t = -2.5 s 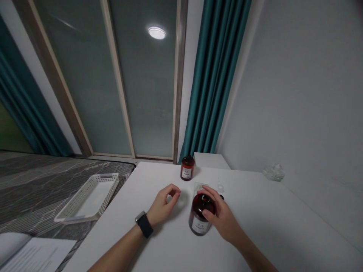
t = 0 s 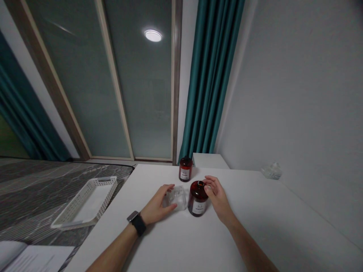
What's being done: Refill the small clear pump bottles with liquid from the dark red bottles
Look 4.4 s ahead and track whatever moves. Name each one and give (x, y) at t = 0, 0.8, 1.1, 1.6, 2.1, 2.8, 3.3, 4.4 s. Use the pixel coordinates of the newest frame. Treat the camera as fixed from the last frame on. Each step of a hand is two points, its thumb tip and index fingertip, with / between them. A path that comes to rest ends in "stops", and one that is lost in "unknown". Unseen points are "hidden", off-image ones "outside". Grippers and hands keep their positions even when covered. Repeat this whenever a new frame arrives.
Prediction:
small clear bottle: (177, 198) (177, 198) (177, 198) (177, 199) (177, 199) (179, 198) (180, 200) (180, 205)
left hand: (174, 204)/(176, 187) (174, 205)/(176, 187) (174, 205)/(176, 187) (174, 205)/(176, 187) (174, 205)/(176, 188) (177, 208)/(176, 187) (177, 210)/(175, 187) (179, 215)/(179, 193)
right hand: (205, 185)/(205, 179) (202, 192)/(199, 182) (194, 198)/(203, 178) (193, 201)/(204, 178) (195, 200)/(200, 182) (193, 204)/(202, 181) (195, 206)/(199, 185) (194, 208)/(200, 183)

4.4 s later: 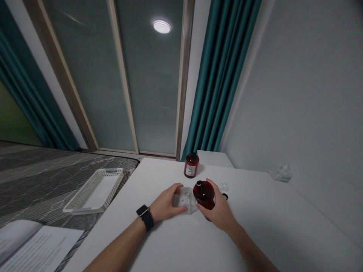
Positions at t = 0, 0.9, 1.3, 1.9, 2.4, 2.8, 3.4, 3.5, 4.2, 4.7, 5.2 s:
uncapped dark red bottle: (205, 197) (208, 202) (209, 204) (209, 203) (210, 202) stops
left hand: (185, 210)/(184, 188) (186, 214)/(187, 188) (187, 216)/(188, 188) stops
right hand: (200, 204)/(206, 180) (210, 215)/(203, 186) (213, 214)/(203, 187) (214, 212)/(202, 188) stops

